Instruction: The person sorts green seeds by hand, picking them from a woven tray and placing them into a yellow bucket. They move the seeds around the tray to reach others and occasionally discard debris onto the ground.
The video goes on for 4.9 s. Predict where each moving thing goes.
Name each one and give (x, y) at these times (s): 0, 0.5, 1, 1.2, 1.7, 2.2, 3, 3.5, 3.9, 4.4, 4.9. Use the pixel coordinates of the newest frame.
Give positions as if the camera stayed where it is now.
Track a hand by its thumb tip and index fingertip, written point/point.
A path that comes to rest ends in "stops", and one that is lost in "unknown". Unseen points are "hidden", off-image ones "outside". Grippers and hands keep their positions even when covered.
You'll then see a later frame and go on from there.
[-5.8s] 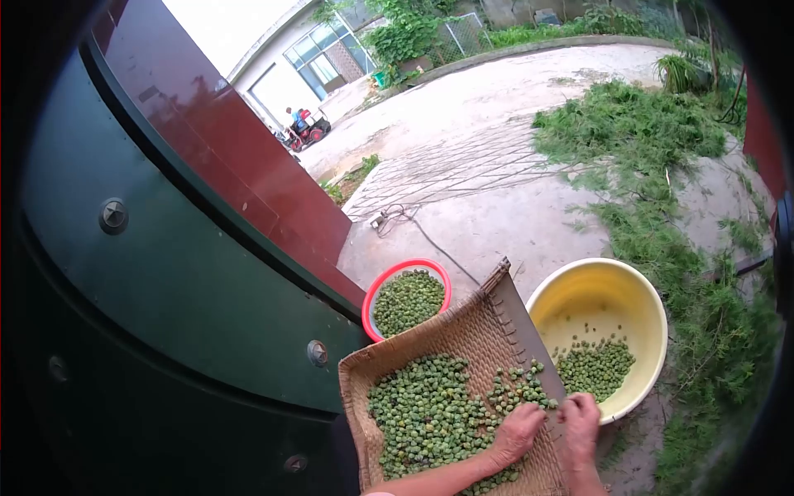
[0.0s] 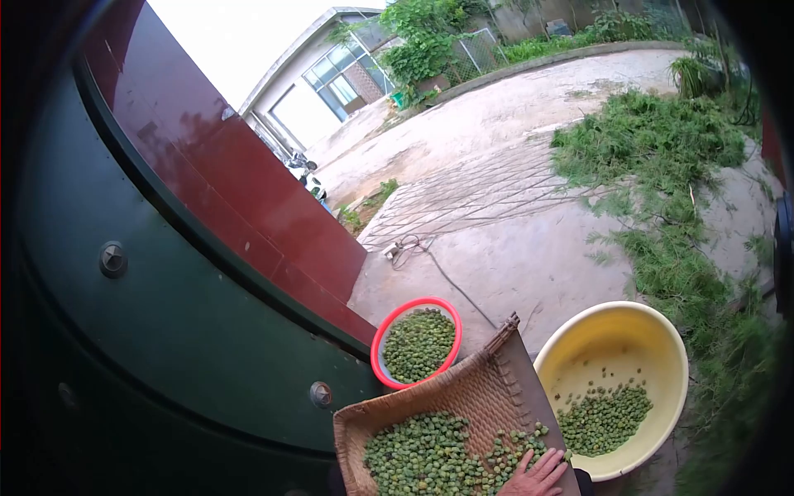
pile of green seeds: (434, 461) (434, 461) (434, 461) (434, 461) (434, 461) (434, 461) (456, 485) stops
left hand: (557, 492)/(564, 465) (555, 490)/(560, 463) outside/(547, 495) outside (430, 485)/(445, 487) (399, 451)/(420, 454) (405, 453)/(424, 457) stops

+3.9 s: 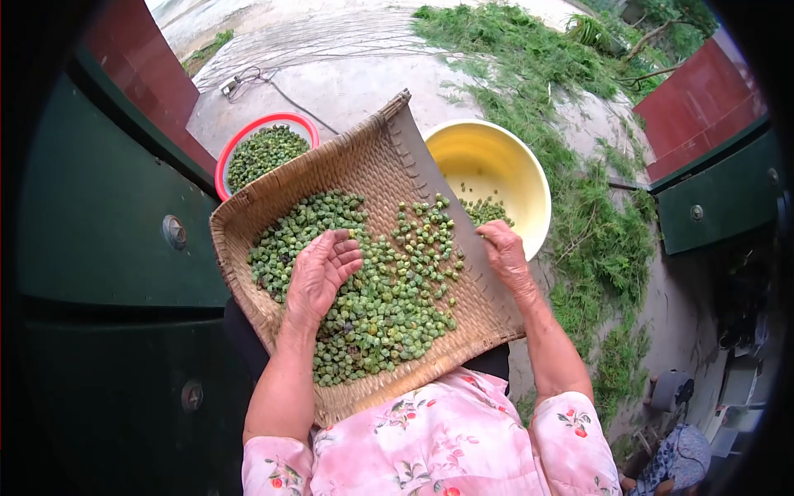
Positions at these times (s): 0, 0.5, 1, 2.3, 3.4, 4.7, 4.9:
right hand: (480, 245)/(478, 228) (455, 281)/(451, 265) (477, 258)/(474, 248) (443, 224)/(442, 208) (427, 219)/(427, 211) (428, 232)/(425, 221) (435, 220)/(435, 211)

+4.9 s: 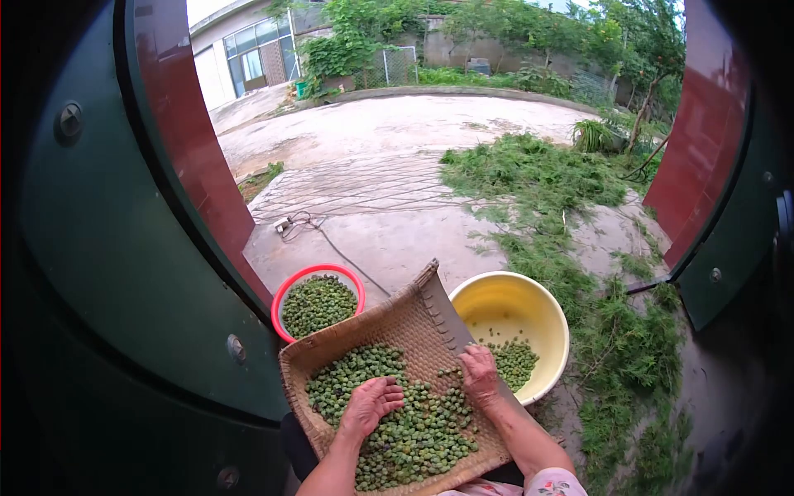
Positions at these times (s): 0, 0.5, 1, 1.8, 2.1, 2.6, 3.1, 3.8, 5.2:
right hand: (459, 366)/(459, 359) (466, 360)/(465, 352) (476, 364)/(478, 352) (458, 364)/(458, 355) (471, 356)/(471, 348) (482, 361)/(479, 352) (496, 363)/(493, 354) (454, 397)/(453, 384) (494, 369)/(488, 358)

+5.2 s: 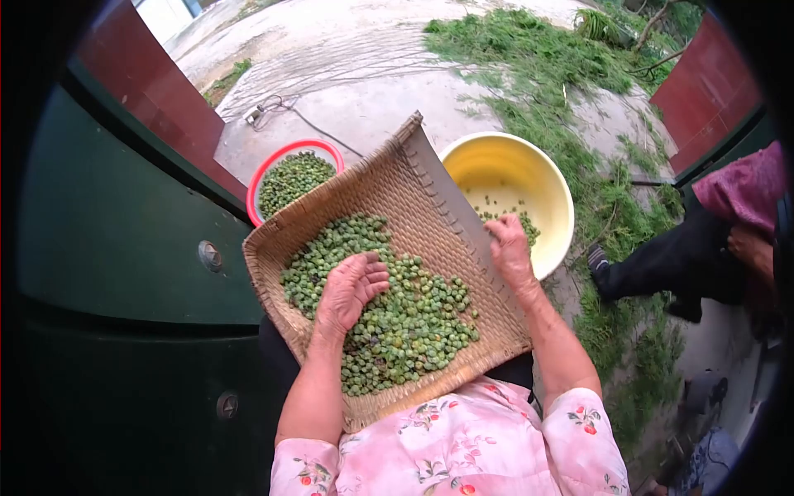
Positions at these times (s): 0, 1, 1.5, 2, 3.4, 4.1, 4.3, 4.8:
right hand: (495, 241)/(488, 227) (438, 303)/(431, 291) (435, 269)/(419, 255) (490, 245)/(486, 229) (508, 222)/(508, 211) (437, 261)/(434, 251) (445, 257)/(437, 252) (500, 233)/(497, 226)

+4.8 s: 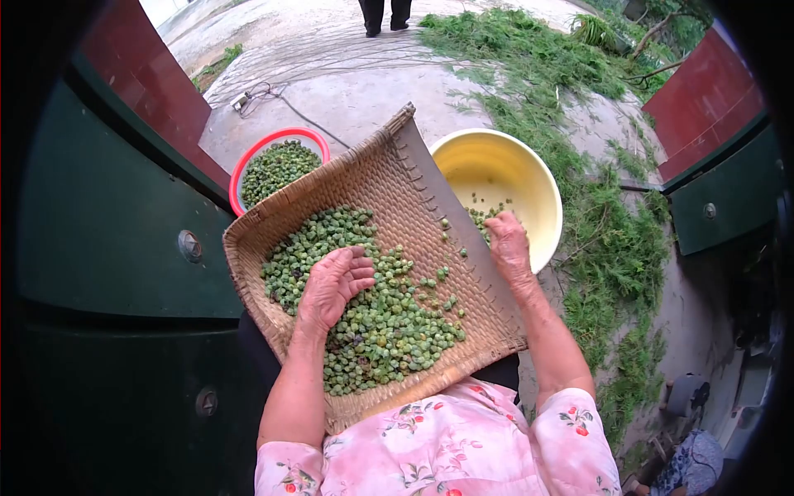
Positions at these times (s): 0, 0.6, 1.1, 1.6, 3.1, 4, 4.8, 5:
right hand: (490, 231)/(487, 224) (442, 233)/(445, 224) (473, 219)/(466, 211) (450, 281)/(440, 268) (456, 304)/(450, 296) (427, 299)/(427, 291) (474, 304)/(467, 287) (452, 344)/(446, 316)

